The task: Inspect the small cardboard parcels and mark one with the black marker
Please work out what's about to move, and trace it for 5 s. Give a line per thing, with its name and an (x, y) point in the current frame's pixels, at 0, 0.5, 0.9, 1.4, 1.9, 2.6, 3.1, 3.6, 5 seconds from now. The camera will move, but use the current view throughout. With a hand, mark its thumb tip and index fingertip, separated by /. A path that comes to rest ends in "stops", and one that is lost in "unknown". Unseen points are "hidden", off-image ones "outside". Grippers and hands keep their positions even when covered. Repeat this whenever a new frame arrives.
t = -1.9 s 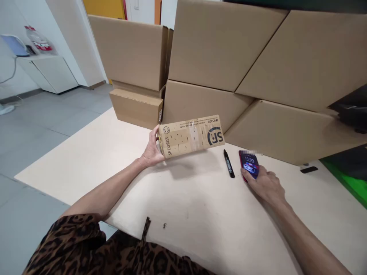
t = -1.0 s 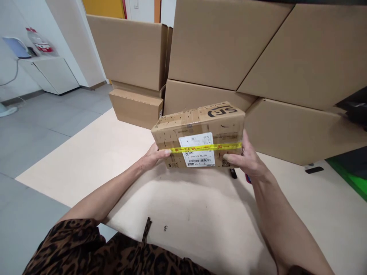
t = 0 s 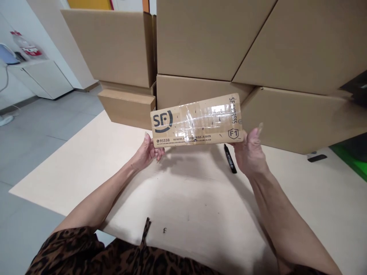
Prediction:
small SF cardboard parcel with yellow tape: (197, 123) (203, 131) (192, 123) (186, 132) (186, 136) (199, 136) (199, 126) (192, 135) (191, 119)
left hand: (147, 131)/(165, 145) (149, 137)/(168, 133) (145, 132)/(160, 121) (155, 138)/(153, 123) (166, 158)/(183, 157) (182, 192)/(172, 152) unknown
right hand: (253, 125)/(217, 119) (260, 121)/(223, 111) (251, 122)/(218, 118) (239, 138)/(219, 123) (230, 128)/(213, 126) (242, 128)/(225, 132) (253, 126)/(240, 132) (243, 125)/(226, 128) (218, 148)/(233, 131)

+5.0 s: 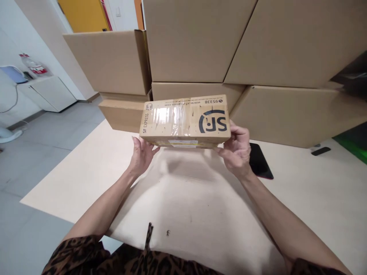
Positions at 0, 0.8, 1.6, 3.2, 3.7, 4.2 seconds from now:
small SF cardboard parcel with yellow tape: (186, 122) (187, 128) (182, 129) (194, 144) (213, 142) (213, 145)
left hand: (130, 135)/(155, 128) (159, 153)/(151, 135) (158, 154)/(148, 141) (168, 161)/(157, 133) (185, 159)/(183, 130) (182, 146)/(182, 123)
right hand: (213, 148)/(227, 131) (232, 131)/(222, 125) (208, 141)/(216, 129) (231, 127)/(216, 126) (252, 144)/(244, 135) (242, 163)/(250, 142)

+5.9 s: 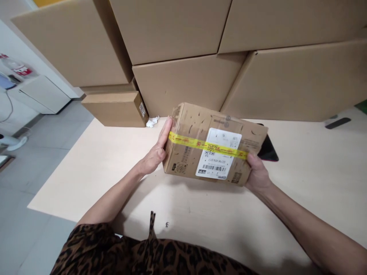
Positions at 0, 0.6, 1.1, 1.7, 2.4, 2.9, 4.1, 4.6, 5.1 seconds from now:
small SF cardboard parcel with yellow tape: (213, 147) (211, 146) (217, 123) (199, 127) (196, 135) (196, 130) (199, 137) (201, 138) (205, 128)
left hand: (159, 152)/(173, 120) (185, 171)/(182, 130) (168, 138)/(161, 123) (162, 128)/(161, 130) (166, 127)/(176, 129) (166, 139)/(163, 120) unknown
right hand: (244, 152)/(231, 148) (237, 138)/(217, 148) (241, 152)/(230, 141) (240, 154)/(233, 153) (234, 147)/(228, 153) (234, 160)/(228, 132) (212, 186)/(236, 173) (212, 180)/(224, 177) (206, 180)/(223, 164)

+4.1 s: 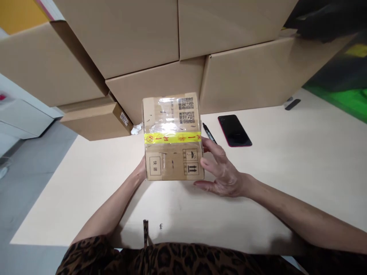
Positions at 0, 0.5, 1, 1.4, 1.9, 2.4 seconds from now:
small SF cardboard parcel with yellow tape: (173, 137) (176, 138) (178, 129) (172, 127) (168, 130) (182, 138)
right hand: (194, 181)/(201, 164) (195, 175)/(195, 169) (190, 176)/(194, 158) (192, 182)/(191, 152) (185, 196)/(180, 163) (190, 173)/(184, 158)

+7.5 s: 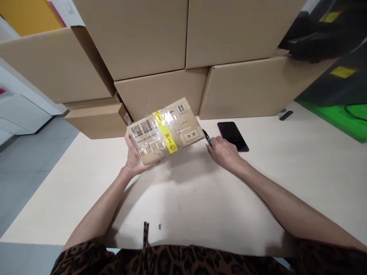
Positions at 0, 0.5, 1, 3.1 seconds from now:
small SF cardboard parcel with yellow tape: hidden (167, 129) hidden (175, 124)
black marker: (208, 139) (222, 122) (288, 78) (256, 119)
right hand: (207, 145)/(209, 144) (219, 127)/(218, 119) (272, 76)/(282, 78) (221, 115)/(221, 118)

